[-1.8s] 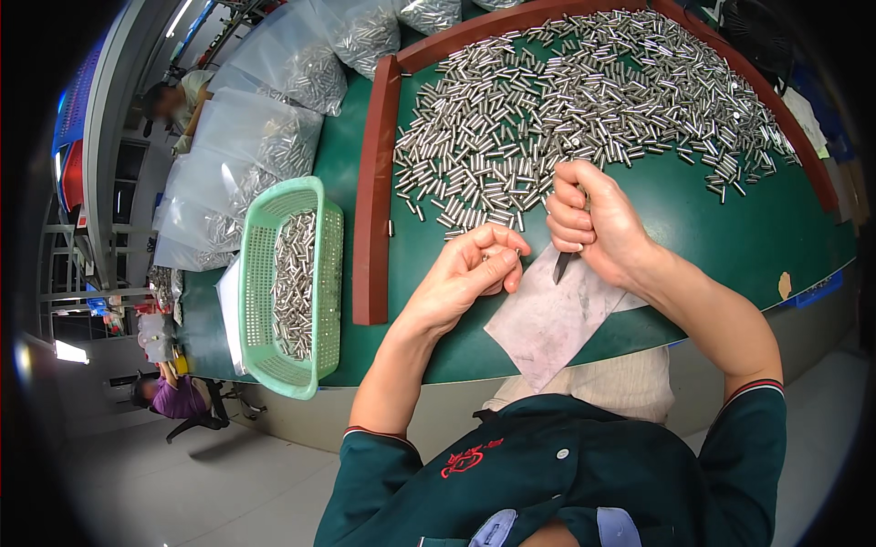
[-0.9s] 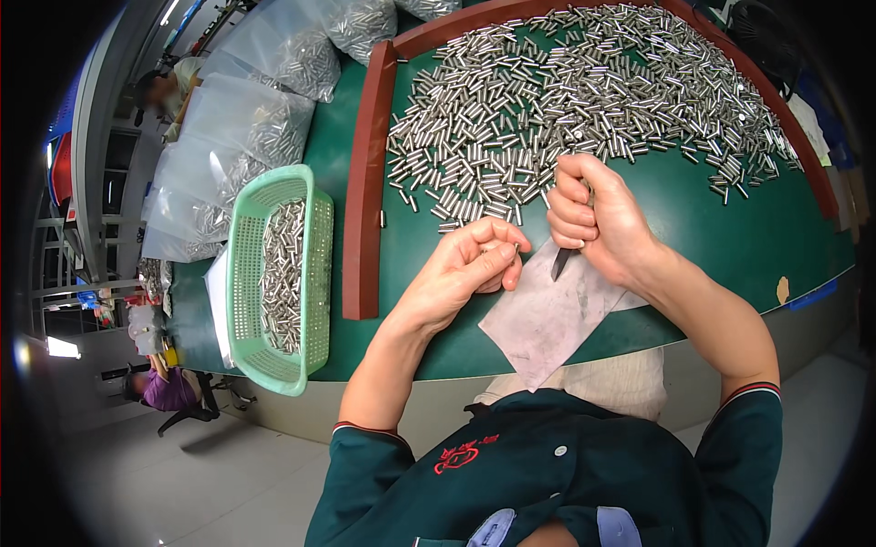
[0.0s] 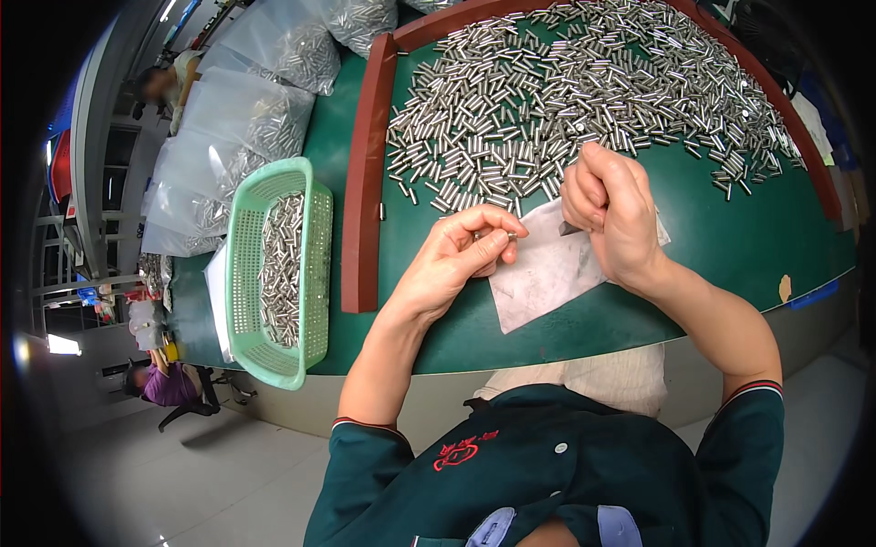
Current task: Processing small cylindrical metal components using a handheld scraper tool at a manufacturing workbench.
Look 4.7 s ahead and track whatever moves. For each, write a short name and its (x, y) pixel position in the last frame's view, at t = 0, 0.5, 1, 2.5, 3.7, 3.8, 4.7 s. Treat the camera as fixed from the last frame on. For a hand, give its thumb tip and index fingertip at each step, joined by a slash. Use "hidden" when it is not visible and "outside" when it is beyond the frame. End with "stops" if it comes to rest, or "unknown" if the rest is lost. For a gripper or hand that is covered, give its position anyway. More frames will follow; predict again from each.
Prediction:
metal scraper with taped handle: (583, 222) (582, 220) (583, 223) (583, 216) (596, 248) (563, 266) (562, 255)
handful of small metal cylinders: (498, 237) (492, 235) hidden (508, 212) (471, 219) (463, 218) (447, 216)
left hand: (504, 236)/(518, 233) (487, 210)/(507, 230) (511, 217)/(518, 204) (505, 200)/(522, 202) (466, 183)/(491, 197) (458, 182)/(480, 201) (440, 179)/(462, 197)
right hand: (587, 145)/(601, 202) (578, 144)/(598, 198) (577, 142)/(597, 195) (579, 131)/(595, 176) (562, 221)/(583, 235) (527, 267)/(551, 265) (705, 373)/(690, 394)

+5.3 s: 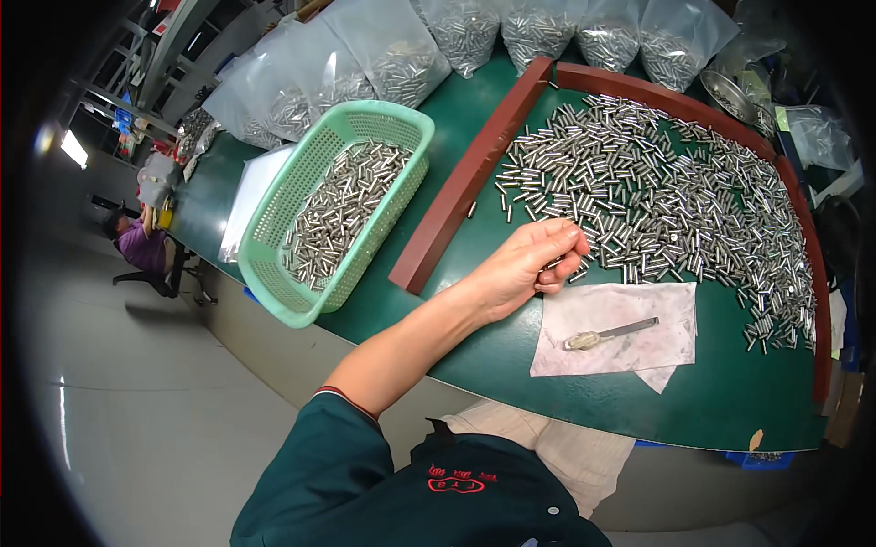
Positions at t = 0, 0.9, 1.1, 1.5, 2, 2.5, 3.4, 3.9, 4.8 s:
metal scraper with taped handle: (610, 334) (610, 334) (610, 334) (610, 334) (602, 334) (671, 276) (677, 293) (672, 323) (667, 310)
handful of small metal cylinders: (553, 261) (549, 259) (548, 260) (544, 259) (531, 251) (516, 239) (539, 278) (583, 312) (579, 300)
left hand: (574, 228)/(577, 253) (569, 228)/(570, 252) (566, 228)/(570, 252) (565, 223)/(577, 248) (553, 221)/(550, 248) (549, 239)/(536, 247) (542, 288)/(536, 279) (582, 318)/(578, 312) (594, 311)/(591, 309)
right hand: (603, 475)/(589, 481) (597, 476)/(585, 479) (597, 498)/(585, 500) (648, 525)/(633, 526) (598, 363)/(593, 347) (682, 272)/(671, 238) (708, 270)/(675, 288) (709, 272)/(684, 320) (704, 253)/(679, 311)

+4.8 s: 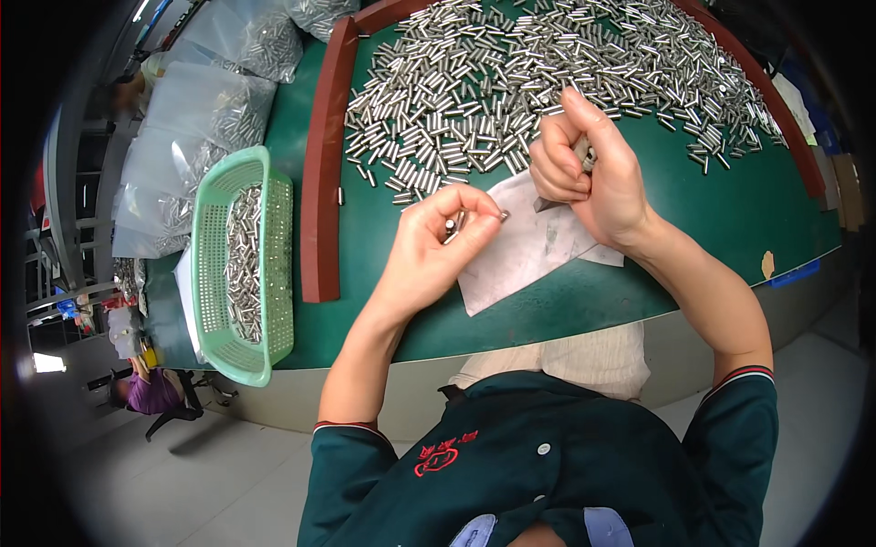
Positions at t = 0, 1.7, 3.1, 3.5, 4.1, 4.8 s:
metal scraper with taped handle: (567, 178) (569, 173) (558, 198) (558, 198) (541, 211) (560, 198)
handful of small metal cylinders: (468, 220) (466, 206) (502, 224) (503, 224) (509, 224) (442, 214)
left hand: (490, 222)/(488, 221) (477, 203)/(492, 201) (500, 227)/(490, 225) (501, 226)/(491, 226) (502, 227)/(495, 226) (477, 195)/(469, 213)
right hand: (567, 92)/(581, 171) (571, 85)/(583, 156) (577, 116)/(580, 191) (577, 116)/(579, 192) (548, 159)/(559, 215) (574, 130)/(582, 197)

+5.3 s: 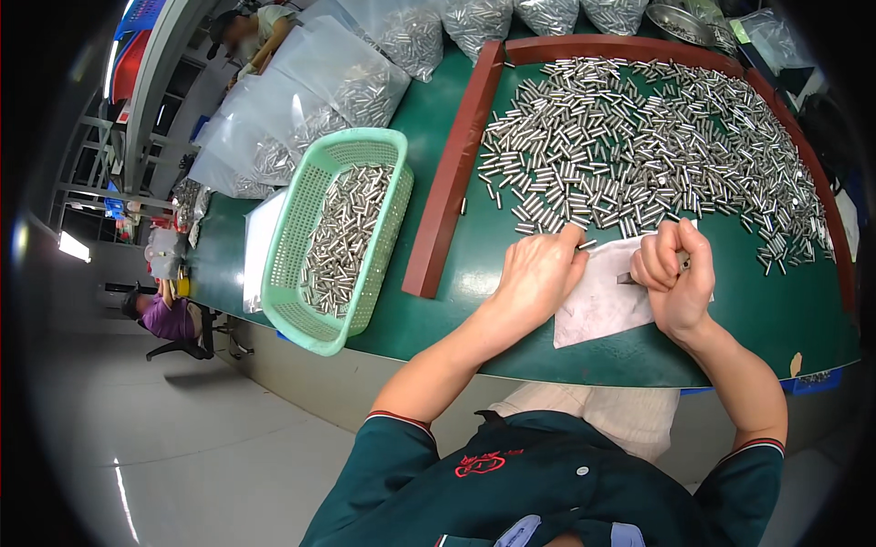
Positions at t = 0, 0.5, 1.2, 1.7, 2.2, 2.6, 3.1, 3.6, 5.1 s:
handful of small metal cylinders: (583, 246) (589, 242) (602, 278) (598, 278) (598, 278) (606, 279) (585, 256) (578, 255) (533, 240)
left hand: (575, 253)/(568, 246) (584, 251)/(586, 236) (595, 271)/(585, 267) (592, 283)/(584, 275) (595, 283)/(584, 277) (598, 283)/(588, 276) (600, 259)/(600, 264) (586, 235)/(601, 240) (519, 246)/(517, 237)

